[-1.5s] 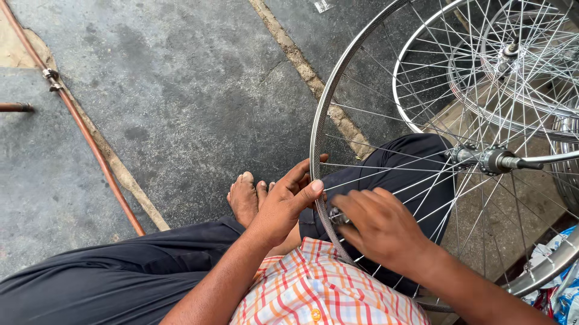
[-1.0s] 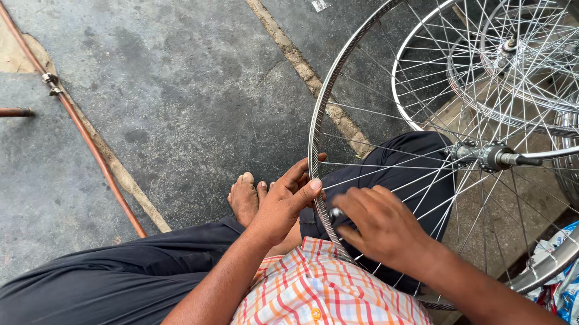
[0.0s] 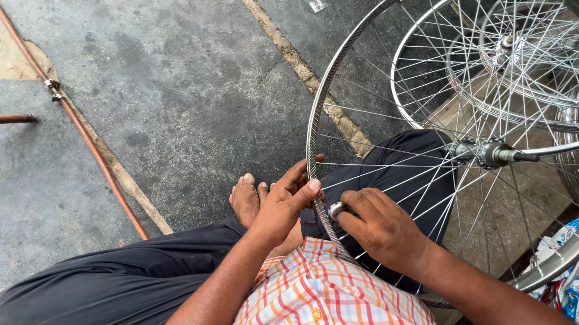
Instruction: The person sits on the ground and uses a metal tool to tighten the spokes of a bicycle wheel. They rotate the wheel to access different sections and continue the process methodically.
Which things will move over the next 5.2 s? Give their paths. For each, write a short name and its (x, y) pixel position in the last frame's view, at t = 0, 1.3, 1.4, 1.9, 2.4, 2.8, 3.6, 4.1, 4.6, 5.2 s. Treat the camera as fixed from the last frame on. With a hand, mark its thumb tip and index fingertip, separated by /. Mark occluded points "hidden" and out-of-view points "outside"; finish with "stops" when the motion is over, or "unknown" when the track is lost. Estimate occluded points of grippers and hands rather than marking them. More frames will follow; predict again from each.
spoked bicycle wheel with knurled rim: (478, 153) (507, 151) (509, 152) (512, 150) (515, 153) (519, 149) (523, 155) (519, 151) (511, 155) (500, 156)
round metal spoke wrench: (337, 210) (348, 208) (346, 209) (351, 210) hidden hidden hidden hidden (359, 225) (315, 151)
left hand: (319, 182)/(320, 159) (337, 191)/(337, 187) (339, 191)/(338, 187) (341, 190)/(338, 186) (345, 194)/(338, 193) (346, 194)/(340, 192) (347, 174)/(343, 161) (343, 174)/(336, 162) (335, 179)/(331, 168) (329, 180)/(325, 169)
right hand: (346, 222)/(341, 213) (360, 221)/(359, 211) (363, 218)/(360, 204) (364, 221)/(358, 204) (357, 215)/(360, 208) (359, 215)/(356, 199) (369, 235)/(368, 225) (369, 241)/(372, 233) (372, 243)/(364, 225) (362, 239)/(363, 231)

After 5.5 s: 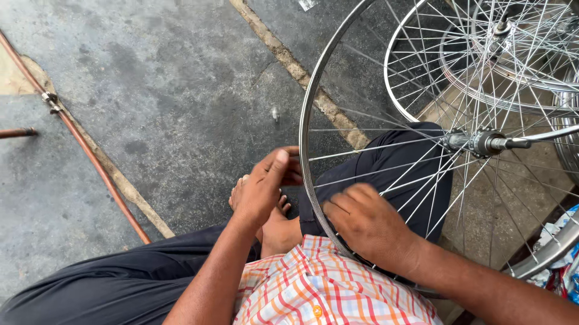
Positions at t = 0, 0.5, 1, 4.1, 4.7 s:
spoked bicycle wheel with knurled rim: (474, 143) (479, 103) (503, 122) (490, 163) (520, 155)
round metal spoke wrench: (275, 114) (275, 114) (275, 114) (318, 45) (359, 128)
left hand: (283, 158)/(297, 155) (294, 137)/(303, 139) (285, 170)/(250, 139) (321, 42)/(321, 34) (375, 128)/(359, 128)
right hand: (338, 221)/(328, 202) (339, 198)/(329, 184) (364, 213)/(356, 203) (350, 161)/(353, 160) (363, 176)/(370, 172)

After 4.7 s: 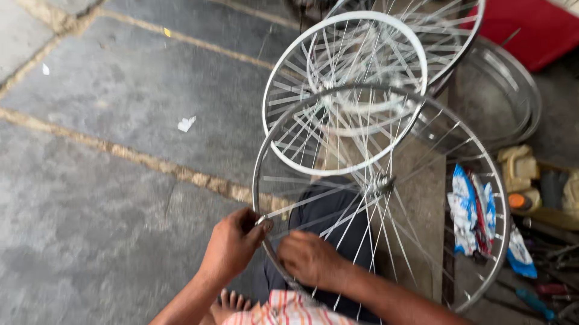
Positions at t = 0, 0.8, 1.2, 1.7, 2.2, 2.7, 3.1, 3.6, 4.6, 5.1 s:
spoked bicycle wheel with knurled rim: (378, 186) (379, 189) (363, 187) (365, 192) (362, 188) (361, 187) (358, 186) stops
round metal spoke wrench: (263, 222) (281, 247) (279, 251) (294, 260) (292, 257) (280, 266) (272, 270) stops
left hand: (267, 223)/(258, 227) (269, 184)/(254, 182) (244, 193)/(232, 187) (245, 201)/(234, 190) (246, 200)/(234, 190) (247, 198)/(234, 188) (245, 198)/(234, 190) (246, 197)/(234, 188) (245, 195)/(229, 185) (244, 197)/(228, 187)
right hand: (284, 265)/(286, 259) (277, 261)/(277, 236) (272, 268)/(273, 238) (283, 287)/(284, 252) (278, 282)/(285, 250) (279, 282)/(274, 263) (275, 283)/(270, 265) (273, 280)/(271, 262) (272, 277)/(271, 256) (277, 282)/(270, 262)

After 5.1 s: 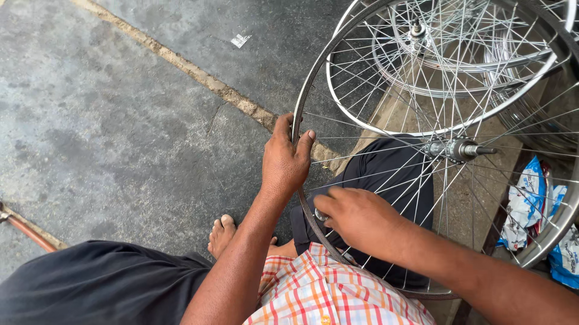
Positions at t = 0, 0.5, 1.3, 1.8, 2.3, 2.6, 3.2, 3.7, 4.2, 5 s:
spoked bicycle wheel with knurled rim: (451, 150) (448, 148) (449, 149) (450, 148) (451, 149) (450, 148) (437, 145) (441, 145) stops
left hand: (311, 131)/(294, 117) (309, 131)/(293, 118) (308, 133)/(293, 120) (308, 132)/(292, 118) (308, 132)/(293, 121) (308, 133)/(293, 121) (299, 134)/(290, 142) (299, 134)/(291, 139) stops
right hand: (329, 225)/(325, 205) (323, 221)/(321, 201) (326, 221)/(323, 202) (323, 221)/(316, 207) (323, 212)/(321, 203) (324, 220)/(321, 206) (332, 245)/(329, 233) (324, 220)/(323, 210) (322, 227)/(316, 208) (321, 221)/(315, 205)

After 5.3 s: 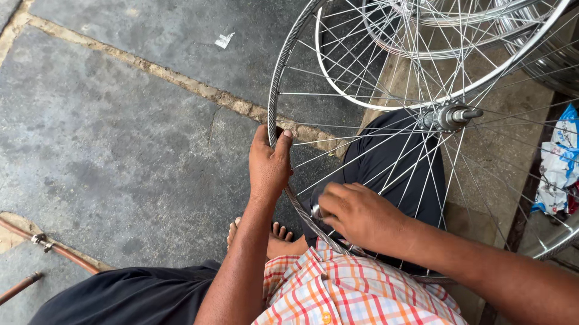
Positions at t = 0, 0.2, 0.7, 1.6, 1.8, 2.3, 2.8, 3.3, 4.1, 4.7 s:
round metal spoke wrench: (318, 211) (317, 215) (317, 214) (319, 214) (319, 214) (319, 213) (321, 217) (331, 171) (314, 199) (316, 198)
left hand: (288, 131)/(282, 137) (288, 131)/(283, 139) (288, 131)/(282, 138) (290, 132)/(284, 135) (290, 131)/(284, 133) (289, 130)/(283, 135) (290, 130)/(283, 131) (292, 128)/(287, 134) (296, 124)/(289, 135) (278, 111)/(293, 135)
right hand: (327, 225)/(325, 203) (326, 217)/(318, 202) (327, 212)/(318, 200) (330, 232)/(322, 207) (330, 223)/(320, 201) (325, 216)/(317, 199) (332, 226)/(330, 214) (346, 191)/(336, 178) (317, 203)/(309, 187) (326, 213)/(324, 195)

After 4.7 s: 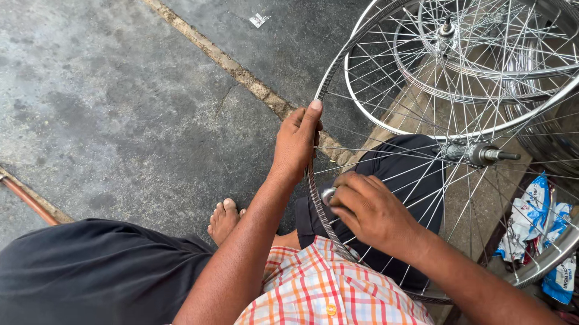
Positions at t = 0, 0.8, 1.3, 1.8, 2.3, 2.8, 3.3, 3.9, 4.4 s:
round metal spoke wrench: (329, 196) (330, 198) (328, 200) (327, 199) (325, 197) (348, 215) hidden hidden (334, 196)
left hand: (316, 103)/(318, 130) (326, 105)/(320, 130) (328, 109)/(321, 130) (327, 111)/(320, 131) (325, 112)/(314, 135) (322, 115)/(311, 135) (320, 116)/(309, 136) (326, 125)/(311, 133) (328, 124)/(311, 133)
right hand: (334, 213)/(340, 194) (332, 217)/(332, 191) (335, 203)/(334, 190) (325, 201)/(327, 197) (332, 212)/(329, 200) (357, 229)/(349, 214) (342, 234)/(336, 219) (365, 237)/(358, 221) (337, 203)/(334, 188)

